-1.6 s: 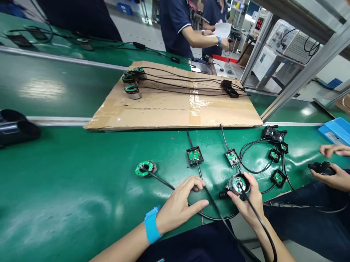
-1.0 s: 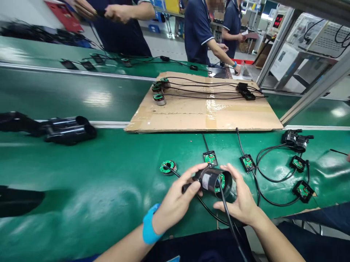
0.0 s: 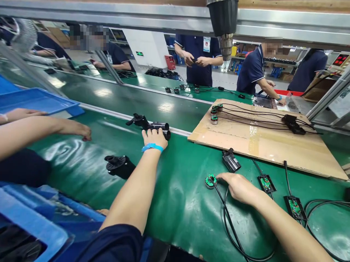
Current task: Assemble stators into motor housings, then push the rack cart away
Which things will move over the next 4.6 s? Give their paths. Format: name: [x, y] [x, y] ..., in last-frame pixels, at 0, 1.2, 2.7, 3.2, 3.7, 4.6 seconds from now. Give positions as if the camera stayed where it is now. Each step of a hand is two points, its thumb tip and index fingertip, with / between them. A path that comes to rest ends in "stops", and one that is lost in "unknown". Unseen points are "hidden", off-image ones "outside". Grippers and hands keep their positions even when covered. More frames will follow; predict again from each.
black motor housing: [159, 134] [212, 211] [287, 223] [272, 224] [273, 226] [276, 231]
stator with green board and cable: [211, 181] outside [281, 219] [266, 219] [270, 223] [279, 232]
left hand: [167, 137]/[161, 130] [221, 225]/[217, 196] [279, 249]/[276, 213] [269, 245]/[273, 218] unknown
right hand: [232, 183]/[216, 178] outside/[287, 240] [323, 259]/[334, 252] [317, 251]/[320, 244] [317, 252]/[320, 246] outside/[274, 250]

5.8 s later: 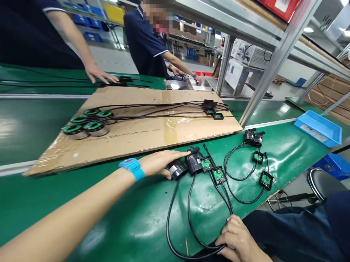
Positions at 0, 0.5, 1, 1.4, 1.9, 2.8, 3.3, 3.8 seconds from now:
black motor housing with stator: [194, 162] [235, 147] stops
black motor housing: [177, 169] [225, 149] [223, 147] stops
black motor housing: outside outside outside outside outside outside outside [48, 247]
stator with green board and cable: hidden hidden hidden hidden [62, 175] [164, 183] stops
stator with green board and cable: hidden hidden hidden [90, 136] [56, 195] [141, 204] stops
left hand: [168, 176]/[188, 151] [219, 156]/[227, 138] [110, 126]/[92, 124] [108, 137]/[97, 132] [90, 194]/[92, 183] [137, 199]/[140, 176] unknown

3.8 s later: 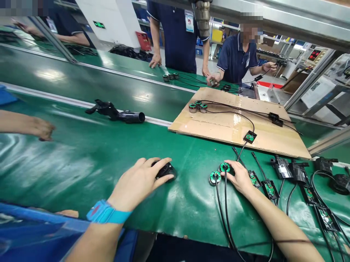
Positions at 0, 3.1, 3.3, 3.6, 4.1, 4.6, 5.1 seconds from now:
black motor housing: [162, 170] [273, 235] [270, 218] [266, 192] [215, 150] [213, 147] [213, 147]
black motor housing: [131, 117] [131, 117] [131, 117] [131, 117] [131, 117] [133, 116] [162, 136]
stator with green board and cable: [225, 169] [283, 240] [285, 223] [288, 197] hidden hidden hidden
left hand: [171, 175]/[171, 161] [199, 161]/[199, 156] [203, 166]/[203, 159] [236, 195]/[242, 171] [217, 138]/[216, 141] [151, 109]/[145, 107] unknown
right hand: [222, 172]/[224, 162] [262, 247]/[268, 215] unknown

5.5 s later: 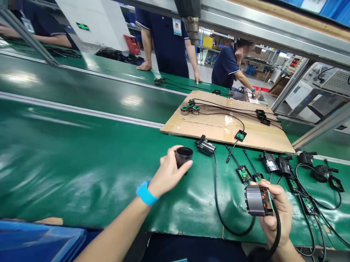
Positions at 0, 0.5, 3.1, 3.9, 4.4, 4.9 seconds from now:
black motor housing: [206, 146] [206, 146] [206, 146] [206, 146] [206, 146] [213, 164]
black motor housing: [183, 156] [228, 197] [261, 217] [194, 183] [194, 153] [198, 170]
stator with green board and cable: [258, 200] [263, 212] hidden hidden hidden hidden
left hand: [189, 161]/[182, 148] [233, 199]/[228, 185] [199, 166]/[194, 159] [195, 171]/[197, 169] [192, 160]/[202, 138] [188, 167]/[215, 160]
right hand: [269, 220]/[260, 187] [264, 234]/[271, 198] [235, 215]/[239, 194] [219, 216]/[222, 188] [229, 256]/[232, 217] [239, 257]/[239, 250]

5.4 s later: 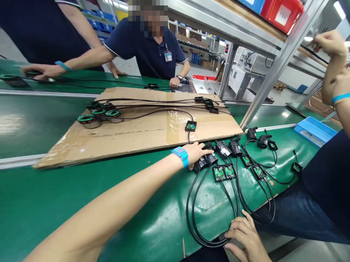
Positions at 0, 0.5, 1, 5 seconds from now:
black motor housing: [210, 156] [235, 148] [247, 140] hidden
black motor housing: [199, 162] [227, 151] [245, 147] hidden
left hand: [187, 168]/[212, 151] [219, 157]/[235, 144] [238, 157]/[239, 139] outside
right hand: [226, 244]/[226, 238] [254, 215]/[253, 210] [274, 202]/[271, 198] unknown

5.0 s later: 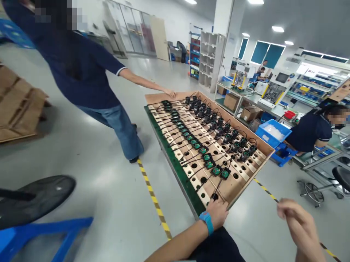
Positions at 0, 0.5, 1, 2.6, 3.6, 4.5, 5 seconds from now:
rack cart with wooden tray of motors: [205, 146] [195, 135] [180, 117] [152, 81] [126, 79] [112, 80] [112, 80]
left hand: [230, 214]/[227, 209] [195, 182]/[195, 183] [187, 140]/[182, 143] [142, 94]/[140, 93] [112, 90]/[111, 89] [102, 92]/[95, 90] [99, 93]/[95, 93]
right hand: [278, 203]/[272, 200] [245, 154]/[246, 152] [213, 128]/[213, 125] [172, 91]/[175, 92] [143, 87]/[148, 89] [139, 92]/[144, 93] [143, 95]/[148, 95]

